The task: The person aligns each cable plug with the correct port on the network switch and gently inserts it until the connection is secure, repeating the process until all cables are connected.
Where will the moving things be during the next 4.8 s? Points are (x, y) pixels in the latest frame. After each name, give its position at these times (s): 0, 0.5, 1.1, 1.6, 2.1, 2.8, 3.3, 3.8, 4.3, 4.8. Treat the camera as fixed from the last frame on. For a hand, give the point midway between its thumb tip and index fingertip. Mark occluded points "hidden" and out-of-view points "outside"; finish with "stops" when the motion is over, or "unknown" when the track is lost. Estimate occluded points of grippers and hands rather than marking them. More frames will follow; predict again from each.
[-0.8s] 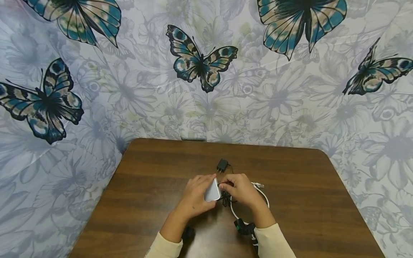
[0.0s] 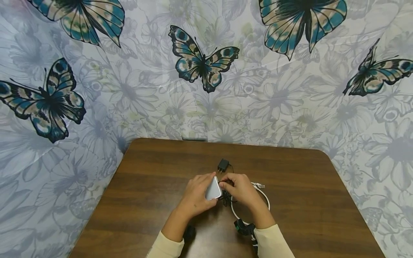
left hand: (216, 187) (210, 184) (208, 184) (207, 185) (206, 189) (205, 192) (205, 195) (205, 193) (204, 189) (205, 188)
right hand: (219, 186) (227, 179) (227, 178) (230, 178) (231, 178) (234, 179) (239, 179) (239, 179) (237, 184) (236, 192)

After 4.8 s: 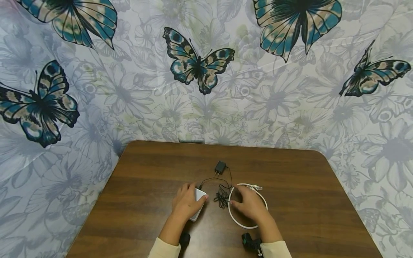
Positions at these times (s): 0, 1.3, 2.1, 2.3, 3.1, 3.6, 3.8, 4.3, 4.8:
white network switch: (199, 199) (199, 198) (188, 201) stops
white ethernet cable: (248, 206) (248, 201) (248, 197) (248, 197) (250, 196) (246, 195) (243, 195) (240, 196) (240, 195)
left hand: (201, 191) (204, 190) (210, 190) (211, 192) (213, 194) (214, 193) (217, 193) (224, 193) (225, 192)
right hand: (233, 195) (235, 214) (238, 208) (235, 209) (235, 204) (235, 202) (232, 203) (227, 202) (226, 207)

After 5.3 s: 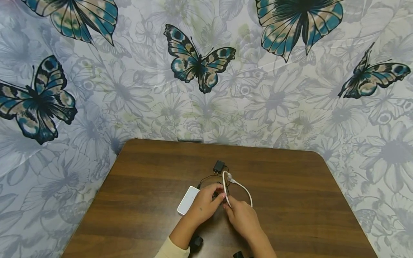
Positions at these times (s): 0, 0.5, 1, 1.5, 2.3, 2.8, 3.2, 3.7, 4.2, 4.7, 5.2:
white ethernet cable: (237, 193) (238, 194) (238, 196) (237, 196) (239, 197) (240, 198) (241, 199) (243, 199) (275, 203) (279, 205) (279, 206)
left hand: (226, 193) (229, 197) (229, 201) (230, 205) (231, 208) (231, 210) (232, 211) (232, 209) (215, 197) (199, 194) (197, 198)
right hand: (226, 209) (220, 206) (227, 189) (237, 177) (252, 168) (255, 166) (258, 165) (257, 168) (252, 169) (248, 171) (249, 171)

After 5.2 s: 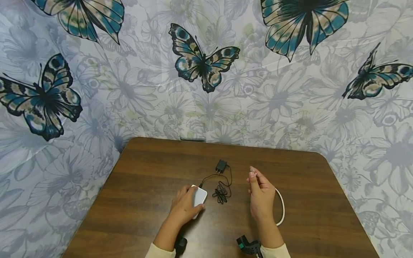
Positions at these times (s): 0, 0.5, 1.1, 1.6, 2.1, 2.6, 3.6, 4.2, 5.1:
white network switch: (199, 198) (199, 199) (199, 198) (200, 195) (202, 192) (203, 192) (207, 191) stops
white ethernet cable: (282, 206) (283, 206) (282, 205) (279, 205) (278, 205) (274, 204) (262, 202) (259, 200) (256, 198)
left hand: (200, 197) (200, 199) (198, 198) (200, 195) (201, 192) (202, 191) (206, 190) stops
right hand: (251, 171) (251, 172) (249, 175) (245, 177) (242, 183) (237, 186) (226, 192) (221, 193) (218, 197)

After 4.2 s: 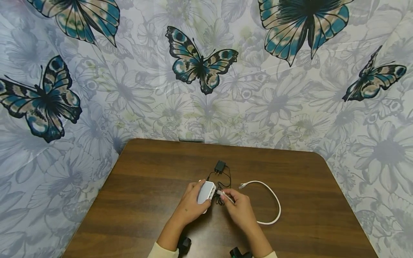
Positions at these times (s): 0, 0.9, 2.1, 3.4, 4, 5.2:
white ethernet cable: (258, 203) (255, 200) (252, 200) (253, 199) (252, 201) (250, 207)
left hand: (207, 191) (208, 192) (207, 195) (210, 197) (210, 199) (206, 203)
right hand: (220, 196) (217, 200) (214, 203) (214, 206) (214, 207) (214, 214)

